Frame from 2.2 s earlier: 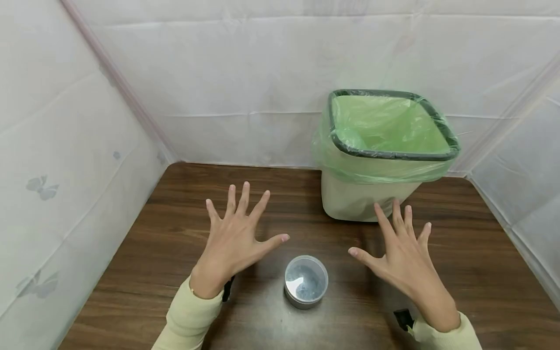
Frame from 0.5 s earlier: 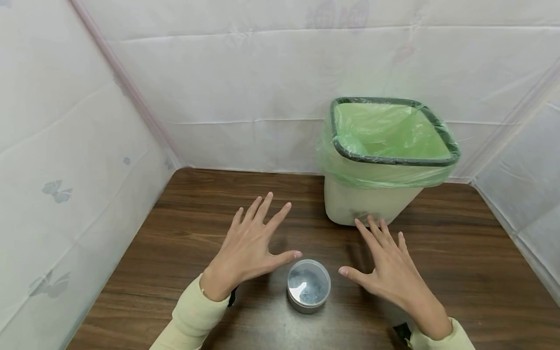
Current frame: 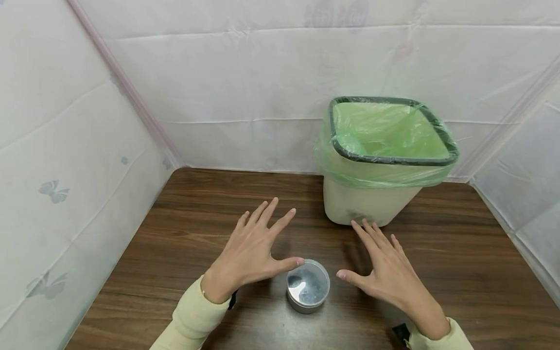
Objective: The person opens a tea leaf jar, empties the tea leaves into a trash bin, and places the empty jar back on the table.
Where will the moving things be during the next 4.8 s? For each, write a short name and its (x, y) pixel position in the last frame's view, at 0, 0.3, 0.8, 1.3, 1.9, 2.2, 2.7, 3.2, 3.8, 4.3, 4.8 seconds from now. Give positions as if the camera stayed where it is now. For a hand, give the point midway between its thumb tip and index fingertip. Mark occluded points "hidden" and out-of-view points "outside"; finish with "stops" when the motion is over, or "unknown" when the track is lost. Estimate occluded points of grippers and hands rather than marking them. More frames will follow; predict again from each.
left hand: (292, 235) (294, 238) (300, 245) (304, 249) (308, 255) (310, 258) (314, 266) (317, 272) (320, 279) (322, 285) (323, 291)
right hand: (339, 247) (338, 249) (337, 253) (336, 257) (335, 261) (332, 263) (331, 267) (330, 268) (328, 271) (328, 272) (326, 275)

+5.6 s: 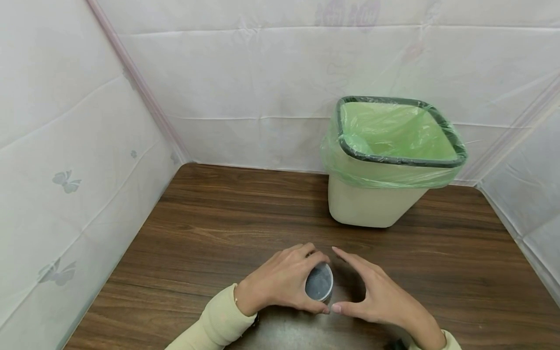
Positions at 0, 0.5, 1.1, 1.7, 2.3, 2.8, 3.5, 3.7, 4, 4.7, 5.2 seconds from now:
clear jar of dark tea leaves: (320, 288) (325, 285) (329, 283) (334, 282) (335, 282) (338, 281) (342, 284) (344, 289) (346, 300) stops
round clear plastic jar lid: (318, 281) (320, 278) (320, 273) (321, 272) (323, 271) (325, 271) (331, 278) (332, 283) (334, 298) stops
left hand: (321, 290) (324, 283) (326, 279) (329, 279) (331, 275) (334, 270) (342, 277) (344, 283) (349, 303) stops
right hand: (326, 277) (324, 278) (323, 281) (319, 282) (317, 281) (316, 280) (321, 283) (323, 289) (326, 303) (328, 307) (328, 309)

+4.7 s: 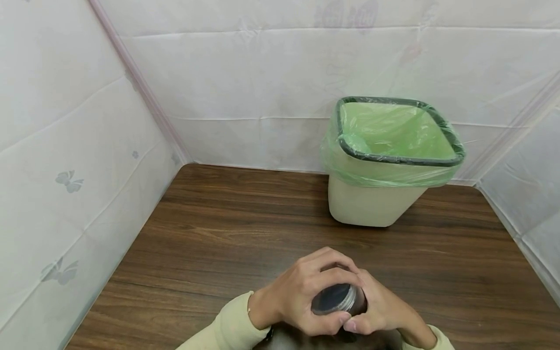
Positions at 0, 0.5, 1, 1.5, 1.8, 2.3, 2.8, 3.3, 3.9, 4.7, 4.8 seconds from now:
clear jar of dark tea leaves: (347, 298) (347, 300) (348, 299) (348, 294) (344, 283) (341, 276) (341, 275) (341, 275) (341, 279) (344, 294) (344, 294)
round clear plastic jar lid: (333, 297) (334, 298) (335, 297) (335, 290) (333, 278) (330, 268) (329, 267) (327, 266) (327, 271) (331, 291) (331, 291)
left hand: (349, 301) (349, 299) (351, 296) (348, 285) (343, 273) (339, 262) (340, 260) (341, 261) (342, 270) (349, 300) (349, 298)
right hand: (329, 305) (328, 306) (330, 306) (326, 293) (323, 281) (321, 274) (320, 273) (319, 271) (321, 278) (325, 299) (326, 302)

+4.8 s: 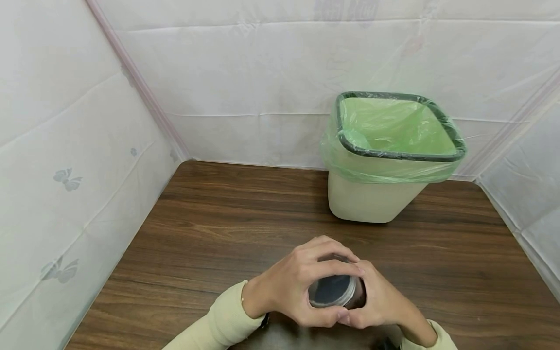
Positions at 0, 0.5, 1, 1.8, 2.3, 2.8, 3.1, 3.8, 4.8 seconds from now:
clear jar of dark tea leaves: (345, 291) (344, 287) (343, 278) (342, 270) (342, 270) (343, 271) (343, 273) (344, 282) (346, 289)
round clear plastic jar lid: (332, 288) (331, 283) (330, 273) (329, 262) (329, 263) (329, 263) (329, 266) (330, 277) (333, 285)
left hand: (349, 295) (346, 287) (343, 270) (340, 256) (340, 257) (340, 257) (340, 260) (346, 281) (348, 291)
right hand: (326, 298) (325, 292) (324, 275) (323, 269) (323, 268) (322, 268) (321, 271) (323, 283) (326, 297)

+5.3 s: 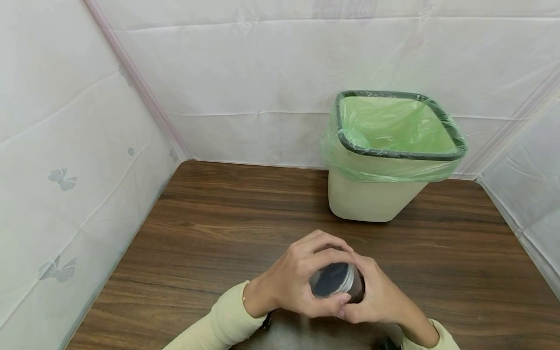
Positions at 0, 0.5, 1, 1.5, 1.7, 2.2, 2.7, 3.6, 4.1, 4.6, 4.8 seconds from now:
clear jar of dark tea leaves: (345, 283) (344, 275) (343, 269) (343, 266) (343, 266) (344, 266) (343, 269) (344, 285) (345, 289) (344, 280) (344, 274)
round clear plastic jar lid: (332, 278) (330, 269) (329, 262) (328, 256) (328, 256) (328, 259) (329, 261) (331, 281) (331, 286) (331, 276) (331, 269)
left hand: (347, 280) (343, 267) (340, 255) (338, 249) (338, 250) (339, 254) (339, 254) (348, 291) (349, 294) (345, 273) (345, 265)
right hand: (326, 287) (322, 277) (321, 268) (321, 263) (322, 263) (323, 263) (323, 264) (322, 281) (326, 291) (323, 278) (322, 272)

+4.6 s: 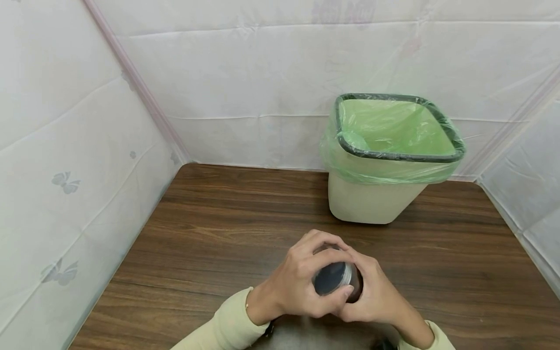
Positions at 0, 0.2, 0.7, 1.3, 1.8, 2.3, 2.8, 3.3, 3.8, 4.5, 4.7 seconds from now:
clear jar of dark tea leaves: (345, 282) (344, 276) (344, 273) (344, 274) (344, 281) (346, 294) (344, 285) (343, 277) (344, 277) (349, 275) (352, 276)
round clear plastic jar lid: (332, 278) (331, 270) (330, 266) (330, 267) (330, 276) (332, 292) (330, 282) (328, 271) stops
left hand: (346, 275) (345, 267) (344, 260) (344, 263) (344, 277) (349, 300) (346, 282) (342, 265) stops
right hand: (324, 280) (323, 274) (322, 268) (324, 271) (324, 279) (324, 296) (324, 283) (323, 274) stops

